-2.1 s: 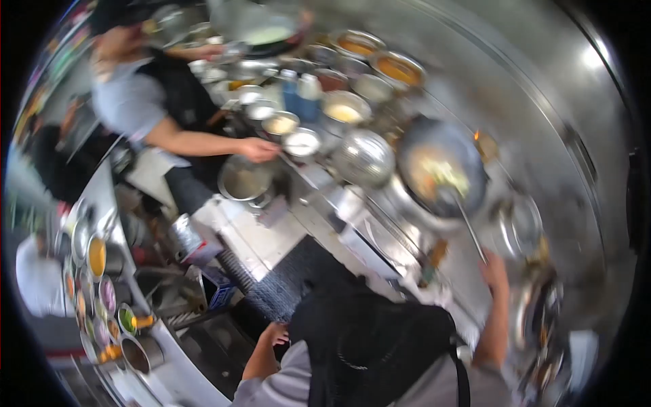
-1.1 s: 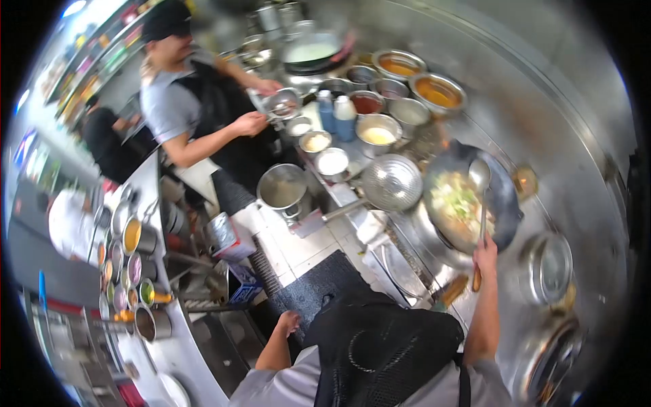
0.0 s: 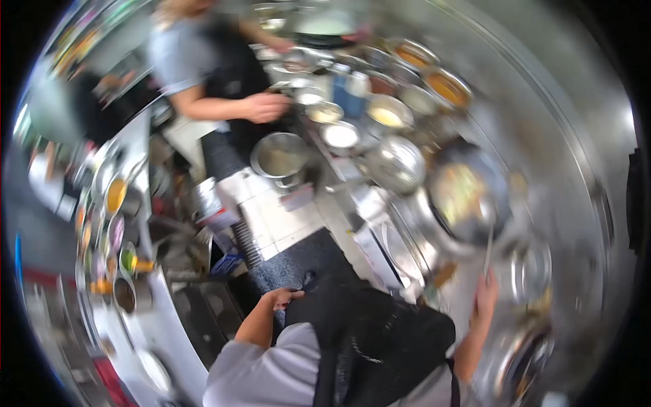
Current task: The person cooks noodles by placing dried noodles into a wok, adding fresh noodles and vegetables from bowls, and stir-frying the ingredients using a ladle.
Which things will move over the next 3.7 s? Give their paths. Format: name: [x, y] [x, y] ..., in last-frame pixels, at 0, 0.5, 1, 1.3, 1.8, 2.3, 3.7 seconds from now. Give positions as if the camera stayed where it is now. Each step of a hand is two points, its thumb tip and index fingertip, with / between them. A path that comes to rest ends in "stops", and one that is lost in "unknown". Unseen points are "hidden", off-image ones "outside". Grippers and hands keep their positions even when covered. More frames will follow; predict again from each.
long-handled steel ladle: [490, 239] [483, 228] [466, 215] [486, 241] [483, 244] [475, 222] [491, 237]
left hand: [303, 291]/[302, 293] [295, 290]/[295, 293] [297, 281]/[297, 281] [298, 278]/[298, 277] [303, 273]/[302, 272] [292, 283]/[293, 283] [434, 249]/[454, 231]
right hand: [481, 275]/[487, 266] [477, 240]/[483, 235] [472, 255]/[479, 238] [502, 291]/[505, 274] [481, 283]/[488, 272] [470, 243]/[475, 239] [488, 278]/[496, 265]

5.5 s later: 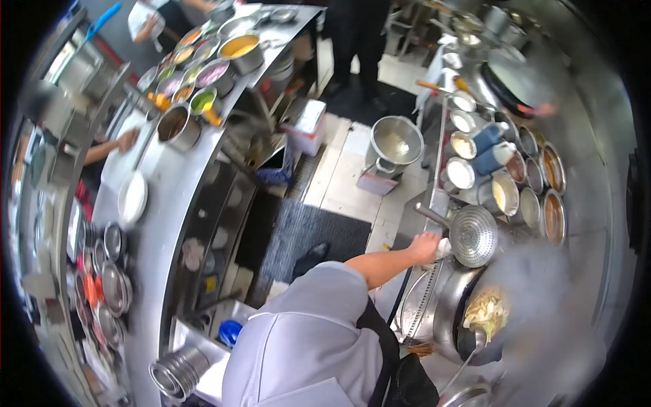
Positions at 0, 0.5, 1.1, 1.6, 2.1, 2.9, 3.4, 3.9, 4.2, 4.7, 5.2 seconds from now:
long-handled steel ladle: hidden [475, 347] [483, 340] [486, 382] [485, 353] [468, 368] [457, 360] [463, 357] [459, 343] [458, 369] [479, 331]
black wok: [498, 310] [498, 310] [498, 310] [498, 310] [498, 310] [496, 309] [497, 314] [487, 317] [484, 314] [498, 314] [497, 313]
white cloth: hidden [441, 249] [426, 263] [431, 281] [434, 282] [446, 312] [440, 317] [435, 316] [406, 307] [446, 312] [446, 310]

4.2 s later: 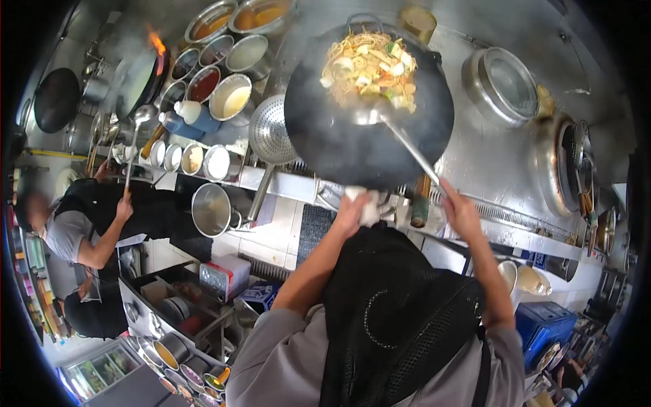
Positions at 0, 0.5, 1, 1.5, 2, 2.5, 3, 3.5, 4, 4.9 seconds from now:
long-handled steel ladle: [405, 142] [441, 143] [389, 117] [425, 143] [401, 137] [429, 129] [401, 126] [415, 129] [414, 156] [395, 145]
black wok: [368, 107] [371, 80] [370, 81] [363, 111] [371, 96] [367, 109] [373, 93] [370, 98] stops
white cloth: [365, 206] [371, 151] [368, 152] [358, 203] [364, 170] [359, 199] [370, 166] [369, 180] [372, 167] [365, 200]
left hand: [369, 190]/[368, 184] [372, 134]/[373, 132] [367, 141]/[369, 138] [361, 178]/[362, 166] [363, 164]/[365, 160] [362, 168]/[363, 164] [366, 158]/[368, 154] [369, 166]/[371, 165] [369, 155]/[372, 156] [365, 181]/[364, 175]
right hand: [445, 198]/[444, 177] [462, 212]/[466, 190] [426, 164]/[424, 141] [471, 188]/[464, 162] [456, 182]/[450, 160] [466, 165]/[459, 143] [451, 170]/[444, 149] [457, 175]/[453, 154] [467, 200]/[461, 179] [435, 208]/[437, 186]

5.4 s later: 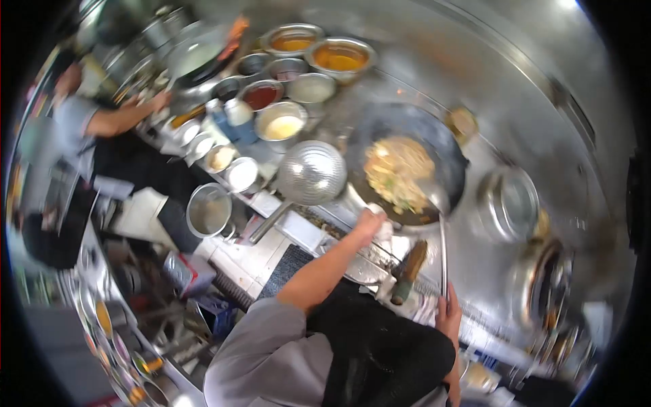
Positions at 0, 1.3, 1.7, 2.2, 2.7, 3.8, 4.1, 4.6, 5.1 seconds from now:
long-handled steel ladle: [442, 242] [450, 218] [427, 191] [440, 179] [409, 214] [434, 202] [435, 186] [423, 218] [443, 236]
right hand: [440, 297]/[449, 281] [460, 269]/[464, 252] [430, 205]/[431, 198] [434, 207]/[439, 198] [432, 262]/[434, 244] [422, 227]/[434, 217] [425, 216]/[432, 209] [448, 261]/[448, 243] [471, 284]/[472, 267]

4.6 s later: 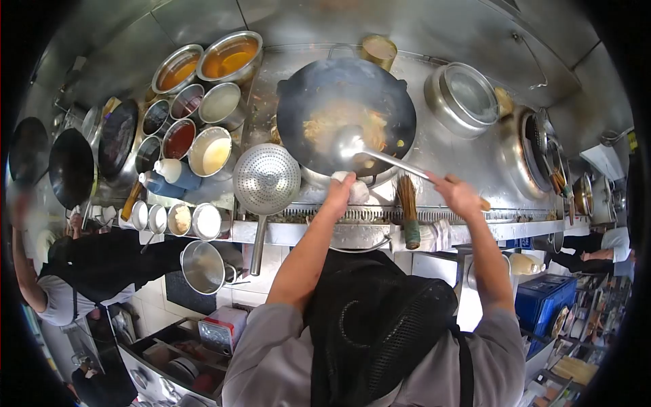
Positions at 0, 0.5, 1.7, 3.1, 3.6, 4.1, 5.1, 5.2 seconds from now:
long-handled steel ladle: [391, 160] [420, 169] [394, 118] [409, 187] [409, 172] [406, 169] [400, 175] [411, 166]
black wok: [346, 118] [346, 118] [345, 118] [361, 156] [350, 138] [347, 117] [347, 147] [350, 149]
white cloth: [354, 187] [356, 188] [353, 187] [362, 214] [356, 199] [353, 186] [354, 230] [357, 234]
left hand: [353, 171]/[352, 171] [351, 172]/[351, 170] [351, 172]/[349, 170] [361, 202]/[363, 201] [356, 192]/[355, 189] [351, 174]/[350, 170] [352, 211]/[352, 202] [351, 213]/[351, 204]
right hand: [437, 186]/[428, 170] [472, 199]/[464, 183] [398, 144]/[401, 131] [467, 209]/[455, 196] [456, 229]/[452, 209] [436, 222]/[436, 204] [439, 200]/[430, 179] [447, 196]/[437, 174]

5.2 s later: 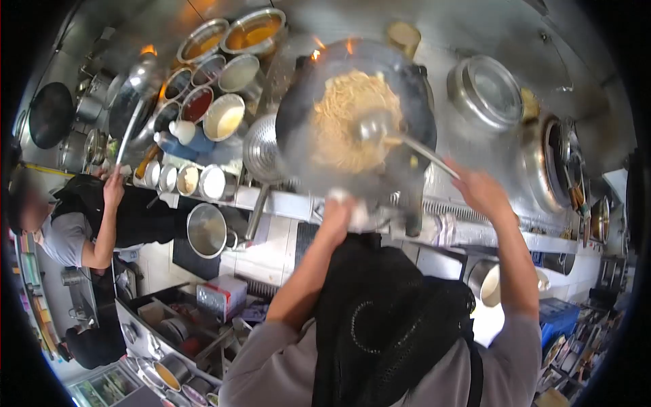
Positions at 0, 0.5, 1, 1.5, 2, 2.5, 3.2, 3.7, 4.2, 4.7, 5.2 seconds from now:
long-handled steel ladle: [415, 146] [397, 151] [415, 180] [410, 160] [419, 136] [384, 123] [391, 136] [409, 174] [385, 151] [416, 161] [400, 145]
black wok: [356, 124] [361, 116] [361, 123] [363, 121] [361, 97] [360, 92] [361, 114] [353, 138] [359, 122] [356, 142] [361, 120]
white cloth: [354, 211] [358, 190] [366, 189] [364, 180] [361, 166] [359, 163] [355, 190] [345, 224] [350, 190] [355, 229] [355, 196]
left hand: [350, 188]/[352, 180] [356, 180]/[359, 176] [361, 176]/[364, 177] [361, 170]/[365, 169] [362, 153]/[361, 149] [359, 152]/[359, 148] [354, 190]/[353, 184] [349, 197]/[349, 189] [349, 187]/[351, 184] [355, 206]/[352, 194] [353, 190]/[354, 186]
right hand: [450, 182]/[442, 158] [433, 184]/[428, 164] [471, 215]/[462, 195] [463, 201]/[455, 184] [454, 209]/[453, 186] [413, 168]/[411, 148] [437, 185]/[430, 161] [452, 198]/[443, 174] [430, 188]/[423, 165] [454, 188]/[447, 166] [447, 181]/[440, 164]

